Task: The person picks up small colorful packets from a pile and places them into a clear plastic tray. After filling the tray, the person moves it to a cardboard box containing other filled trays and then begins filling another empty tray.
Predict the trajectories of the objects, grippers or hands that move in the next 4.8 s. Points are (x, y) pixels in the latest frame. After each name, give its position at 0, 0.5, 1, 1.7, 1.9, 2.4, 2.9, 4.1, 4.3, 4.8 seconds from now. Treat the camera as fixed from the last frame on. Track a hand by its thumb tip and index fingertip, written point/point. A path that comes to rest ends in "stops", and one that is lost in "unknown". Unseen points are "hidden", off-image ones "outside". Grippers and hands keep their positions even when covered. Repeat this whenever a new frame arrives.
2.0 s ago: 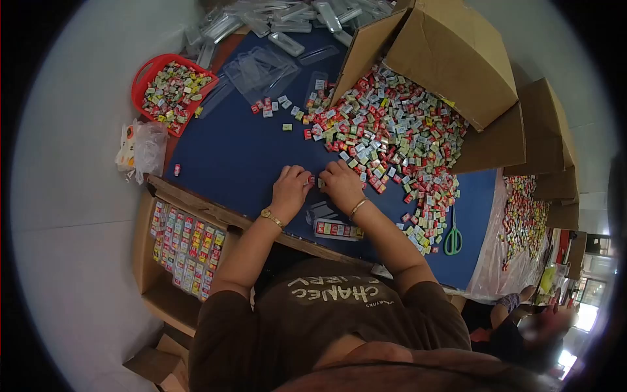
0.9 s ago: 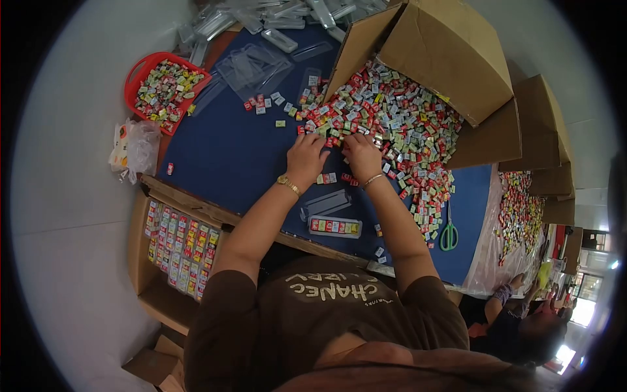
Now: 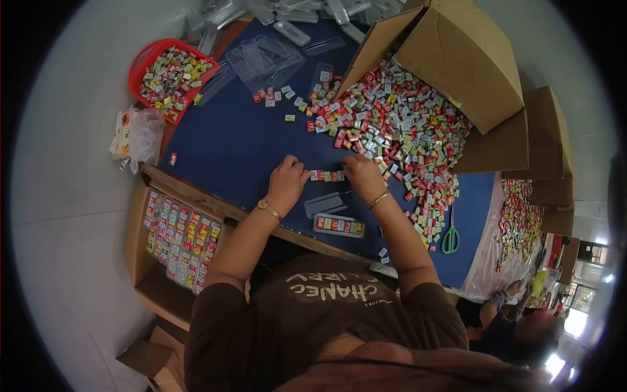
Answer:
clear plastic tray: (328, 203) (328, 203) (328, 203) (328, 203) (340, 206) (332, 183) (340, 185) (342, 226) stops
row of small colorful packets: (327, 175) (327, 176) (326, 176) (330, 203) (330, 203) (324, 182) (337, 186) (341, 226) stops
left hand: (308, 174)/(302, 168) (307, 183)/(307, 171) (310, 183)/(309, 162) (319, 211)/(322, 200) (315, 208)/(319, 198) (314, 187)/(318, 172) (327, 196)/(334, 185) (312, 190)/(312, 175) (278, 102)/(276, 90) (309, 92)/(306, 85)
right hand: (345, 170)/(346, 162) (349, 180)/(350, 168) (350, 180)/(344, 164) (349, 203)/(343, 196) (353, 208)/(350, 196) (335, 188)/(337, 175) (346, 192)/(346, 185) (369, 215)/(375, 204) (372, 196)/(374, 185) (379, 188)/(382, 183)

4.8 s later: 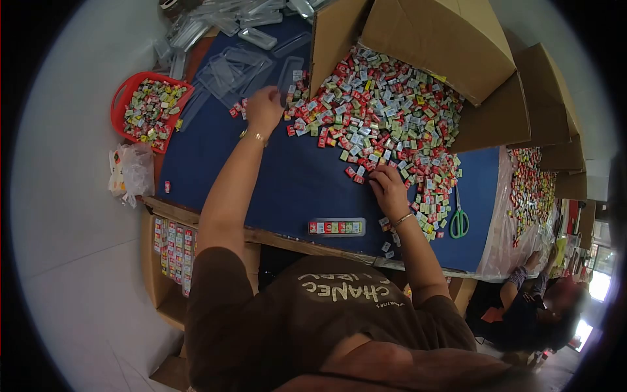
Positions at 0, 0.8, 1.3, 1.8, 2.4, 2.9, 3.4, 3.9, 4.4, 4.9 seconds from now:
clear plastic tray: (291, 76) (334, 211) stops
left hand: (281, 96)/(277, 90) (342, 161)/(347, 150) (334, 181)/(337, 167) (319, 183)/(321, 172) (326, 177)/(328, 165) (310, 174)/(303, 163) (321, 183)/(325, 172) (322, 192)/(325, 174) (329, 191)/(332, 174) (335, 190)/(338, 173)
right hand: (371, 182)/(372, 176) (345, 178)/(348, 168) (358, 162)/(357, 154) (326, 176)/(330, 171) (340, 185)/(346, 179) (352, 181)/(355, 172) (345, 186)/(345, 171) (362, 181)/(361, 170) (346, 180)/(352, 170) (368, 176)/(368, 169)

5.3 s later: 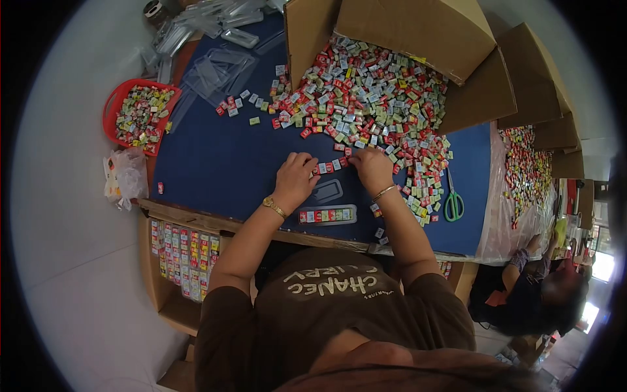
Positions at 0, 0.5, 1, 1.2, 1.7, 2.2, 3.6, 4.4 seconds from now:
row of small colorful packets: (329, 167) (335, 165) (336, 167) (333, 166) (327, 165) (315, 168) (312, 180) (311, 174)
left hand: (315, 178)/(316, 161) (339, 173)/(340, 157) (340, 173)/(341, 161) (334, 175)/(336, 158) (323, 173)/(325, 162) (292, 184)/(293, 162) (295, 186)/(304, 170) (304, 180)/(304, 170)
right hand: (349, 164)/(355, 160) (358, 155)/(360, 149) (360, 141)/(360, 134) (358, 150)/(360, 141) (334, 170)/(337, 156) (340, 174)/(334, 157) (331, 181)/(324, 175) (326, 179)/(319, 175)

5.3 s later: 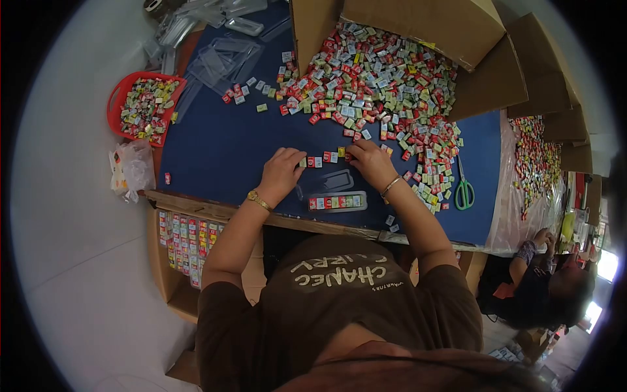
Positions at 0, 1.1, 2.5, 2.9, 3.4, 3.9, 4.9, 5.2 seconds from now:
clear plastic tray: (325, 182) (325, 182) (325, 182) (325, 182) (325, 182) (325, 188) (318, 167) (335, 205)
row of small colorful packets: (323, 159) (328, 159) (334, 155) (328, 155) (324, 167) (324, 186) (317, 165) (335, 206)
left hand: (300, 170)/(305, 153) (325, 171)/(325, 152) (329, 169)/(331, 151) (314, 168)/(320, 145) (313, 176)/(317, 163) (297, 191)/(302, 179) (300, 176)/(301, 158) (317, 218)/(318, 199)
right hand: (353, 164)/(347, 149) (346, 152)/(334, 143) (351, 164)/(345, 147) (348, 166)/(342, 146) (340, 173)/(333, 162) (350, 182)/(347, 175) (344, 174)/(335, 157) (361, 213)/(351, 196)

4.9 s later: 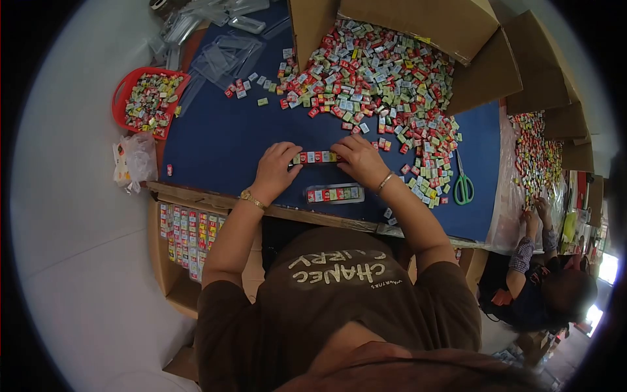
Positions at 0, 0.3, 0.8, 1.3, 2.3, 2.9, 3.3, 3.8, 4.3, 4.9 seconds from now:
clear plastic tray: (315, 158) (332, 195) stops
clear plastic tray: hidden hidden hidden (243, 58) (272, 171) (276, 179) (295, 177) (319, 173) stops
row of small colorful packets: (315, 157) (332, 197) stops
bunch of loose red and pale blue packets: (240, 88) (240, 88) (240, 88) (237, 90) (231, 94) (270, 98) stops
left hand: (298, 167)/(300, 149) (315, 209)/(316, 189) (314, 199)/(313, 179) (254, 71)/(250, 69) (264, 190)/(261, 186) (267, 189)/(262, 190) (287, 182)/(282, 179) (317, 144)/(317, 138) (312, 148)/(309, 136) (316, 155)/(312, 143)
right hand: (342, 165)/(333, 149) (359, 204)/(348, 187) (357, 199)/(354, 178) (364, 165)/(372, 162) (230, 120)/(222, 103) (270, 138)/(260, 130) (328, 133)/(319, 124) (337, 143)/(338, 137) (343, 136)/(339, 130) (331, 148)/(329, 143)

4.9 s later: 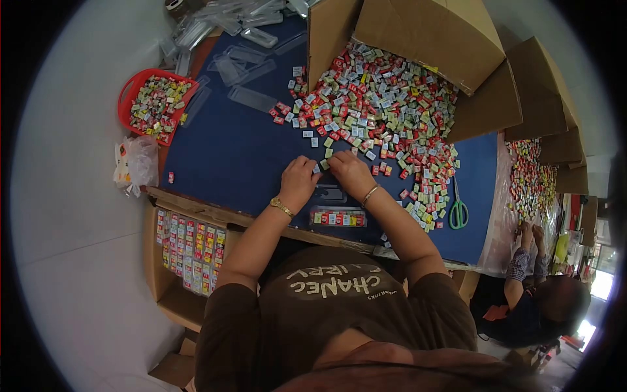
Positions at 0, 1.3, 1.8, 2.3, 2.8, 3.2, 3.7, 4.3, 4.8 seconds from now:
row of small colorful packets: hidden (316, 168) (304, 172) (300, 172) (302, 172) (310, 171) (313, 172) (311, 172) (320, 194)
left hand: (318, 176)/(316, 164) (310, 176)/(311, 159) (299, 180)/(298, 166) (286, 180)/(283, 165) (291, 186)/(289, 166) (301, 183)/(304, 166) (304, 182)/(306, 167) (302, 181)/(305, 168) (301, 204)/(304, 192)
right hand: (334, 171)/(332, 165) (323, 171)/(323, 157) (314, 177)/(312, 164) (309, 175)/(306, 166) (333, 178)/(328, 164) (326, 173)/(321, 161) (352, 160)/(352, 149) (326, 172)/(324, 167) (339, 195)/(338, 187)

